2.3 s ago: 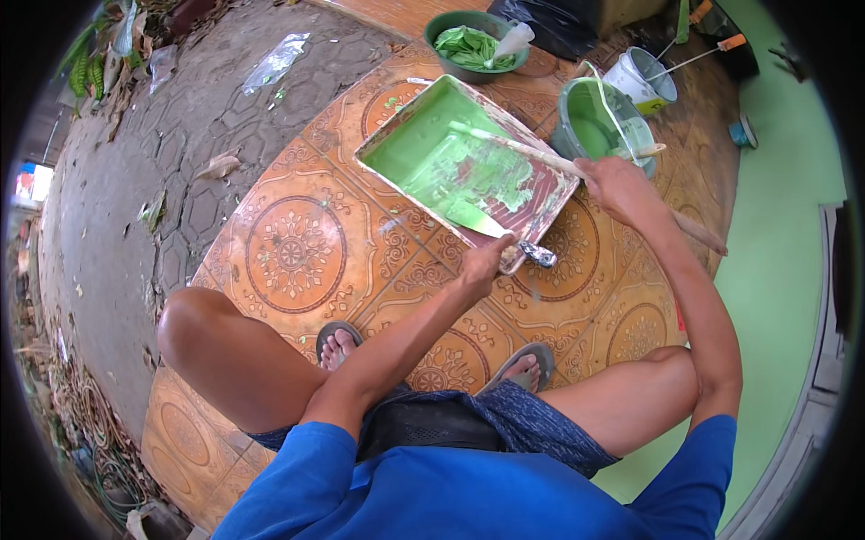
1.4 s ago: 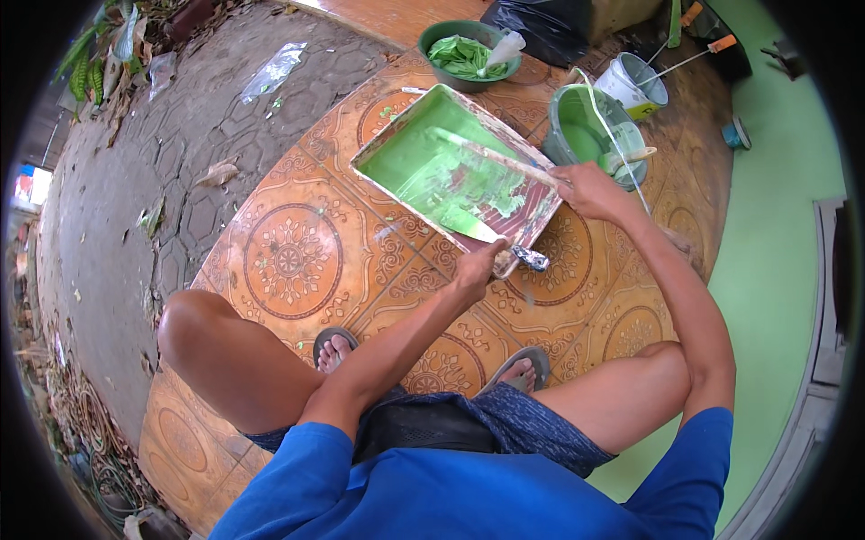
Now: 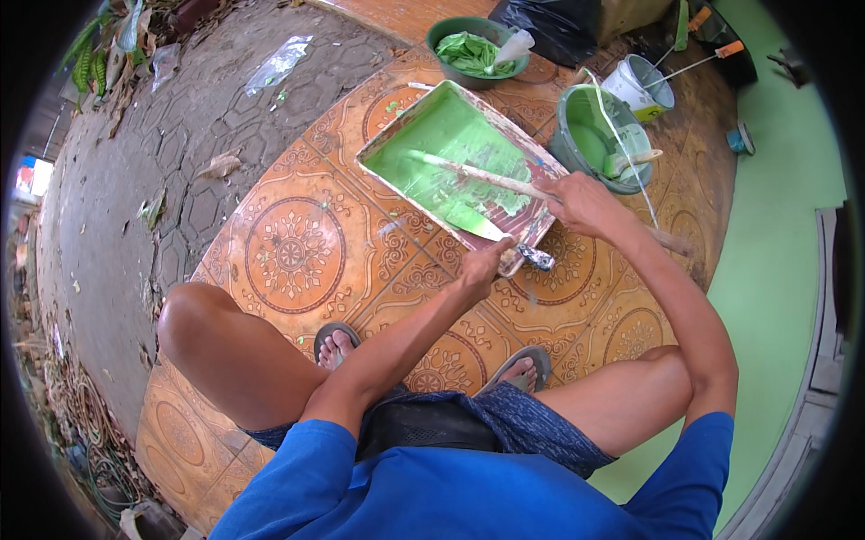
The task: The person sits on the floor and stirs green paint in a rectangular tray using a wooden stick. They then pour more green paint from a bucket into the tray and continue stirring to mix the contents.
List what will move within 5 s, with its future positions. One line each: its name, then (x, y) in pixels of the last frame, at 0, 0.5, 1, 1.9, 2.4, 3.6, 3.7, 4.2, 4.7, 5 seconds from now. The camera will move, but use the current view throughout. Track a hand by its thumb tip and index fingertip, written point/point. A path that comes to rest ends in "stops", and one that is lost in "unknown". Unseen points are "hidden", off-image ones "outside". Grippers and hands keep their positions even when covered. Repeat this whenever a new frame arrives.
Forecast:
long wooden stirring stick: (554, 198) (557, 198) (573, 178) (552, 193) (533, 215) (579, 183) (582, 188) (573, 193) (569, 199) (559, 205)
right hand: (551, 204)/(539, 188) (554, 201)/(543, 183) (571, 188)/(565, 172) (548, 199)/(542, 181) (528, 218)/(515, 200) (579, 188)/(571, 171) (582, 190)/(574, 175) (573, 197)/(567, 182) (567, 204)/(558, 188) (558, 209)/(549, 191)

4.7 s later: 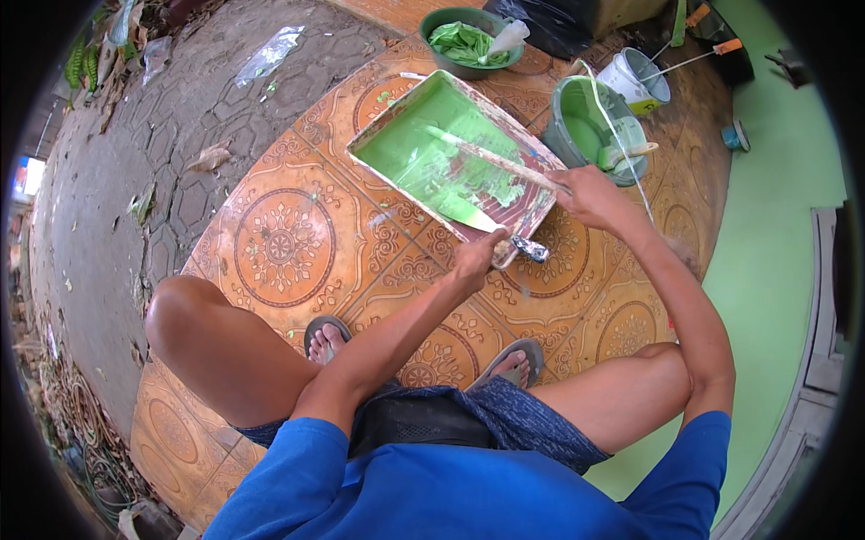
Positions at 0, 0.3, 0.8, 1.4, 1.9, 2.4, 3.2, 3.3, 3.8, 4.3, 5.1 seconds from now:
long wooden stirring stick: (561, 189) (550, 195) (538, 194) (537, 191) (561, 177) (561, 166) (540, 188) (533, 191) (546, 184) (590, 160) (559, 179)
right hand: (558, 195)/(550, 178) (550, 199)/(540, 181) (539, 199)/(527, 183) (532, 194)/(521, 175) (563, 180)/(556, 164) (555, 171)/(549, 155) (538, 192)/(529, 173) (533, 195)/(523, 177) (540, 187)/(527, 174) (584, 156)/(578, 153) (557, 185)/(551, 167)

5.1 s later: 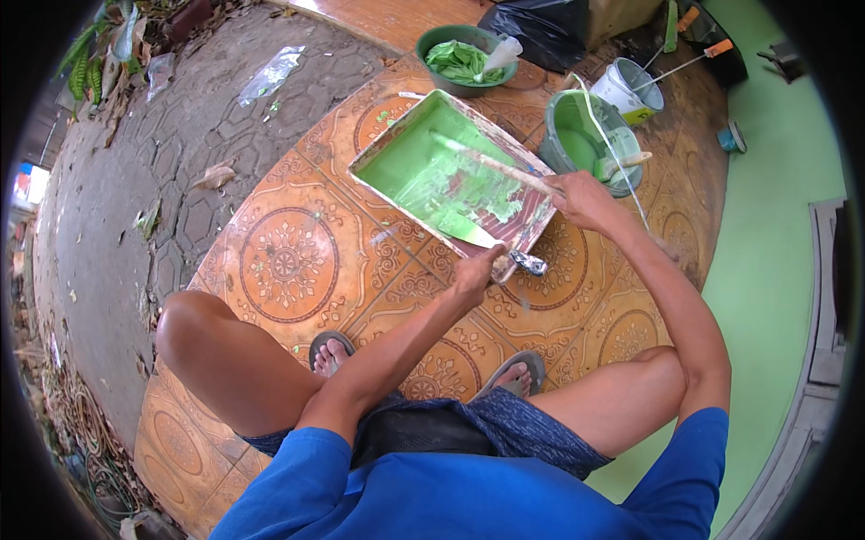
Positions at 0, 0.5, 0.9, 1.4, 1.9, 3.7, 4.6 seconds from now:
long wooden stirring stick: (557, 193) (544, 202) (560, 192) (529, 197) (537, 197) (522, 198) (494, 207)
right hand: (555, 199)/(549, 182) (542, 208)/(533, 192) (559, 199)/(544, 180) (532, 205)/(521, 189) (539, 202)/(528, 187) (572, 236)/(570, 221) (346, 200)/(346, 172)

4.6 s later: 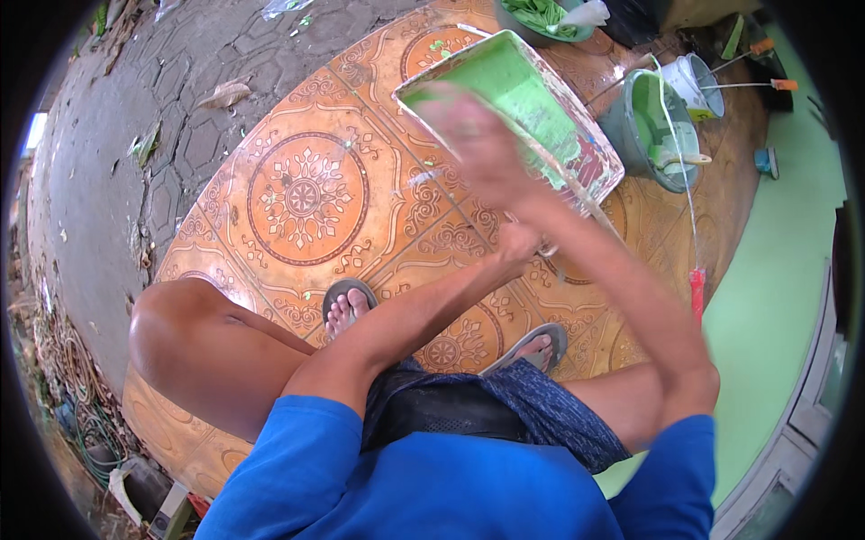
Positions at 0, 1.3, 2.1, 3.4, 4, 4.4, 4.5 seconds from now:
long wooden stirring stick: (561, 173) (600, 168) (592, 171) (598, 189) (606, 164) (606, 155) (607, 147)
right hand: (422, 133)/(422, 99) (631, 208)/(626, 184) (639, 213)/(627, 197) (644, 252)/(639, 238) (657, 232)/(652, 216) (659, 220)/(655, 201) (656, 208)/(653, 188)

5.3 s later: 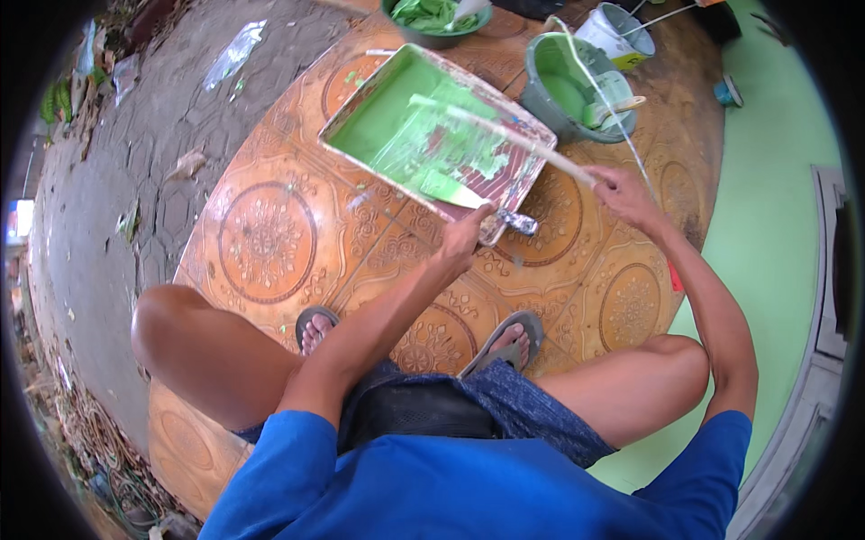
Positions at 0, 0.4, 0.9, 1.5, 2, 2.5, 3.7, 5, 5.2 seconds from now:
long wooden stirring stick: (520, 140) (512, 187) (495, 194) (496, 194) (531, 217) (531, 217) (531, 217) (545, 199) (545, 197)
long paint roller with red handle: (626, 135) (626, 135) (626, 135) (626, 135) (626, 135) (613, 138) (679, 181) (693, 149) (679, 157)
left hand: (489, 207)/(480, 219) (484, 210)/(479, 215) (474, 213)/(472, 215) (452, 274)/(444, 276) (513, 190)/(499, 190) (534, 133)/(506, 138) (483, 262)/(475, 278) (578, 232)/(574, 242) (574, 222)/(570, 232)
right hand: (590, 186)/(580, 172) (571, 238)/(565, 227) (553, 255)/(555, 239) (550, 263)/(553, 244) (612, 198)/(637, 175) (637, 211)/(649, 186) (726, 275)/(718, 264) (756, 261)/(748, 245) (754, 277)/(744, 257)

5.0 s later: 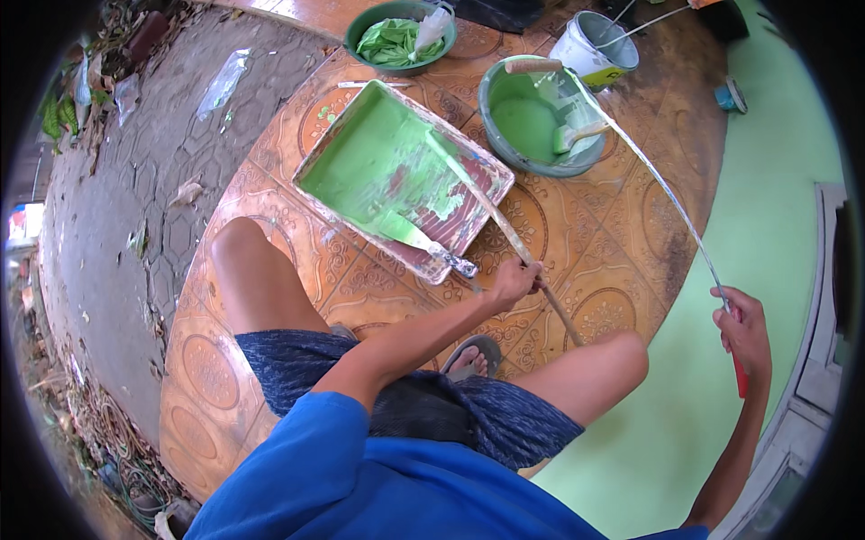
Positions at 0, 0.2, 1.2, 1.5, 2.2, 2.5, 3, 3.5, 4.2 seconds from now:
long wooden stirring stick: (508, 231) (510, 227) (493, 210) stops
long paint roller with red handle: (665, 186) (647, 197) (517, 248) (547, 243) (626, 197) (631, 191) (623, 211) (525, 255) (514, 246)
left hand: (542, 263)/(538, 271) (539, 252)/(536, 260) (524, 235)/(526, 248) (526, 238)/(524, 251) (392, 254)/(395, 258) (347, 221)/(353, 226) (316, 199)/(325, 216) (326, 200)/(326, 213) (336, 202)/(334, 210)
right hand: (719, 317)/(715, 297) (711, 335)/(706, 311) (614, 334)/(598, 294) (642, 343)/(629, 303) (682, 274)/(674, 237) (689, 265)/(676, 228) (703, 363)/(700, 315) (614, 347)/(600, 304) (602, 337)/(588, 294)

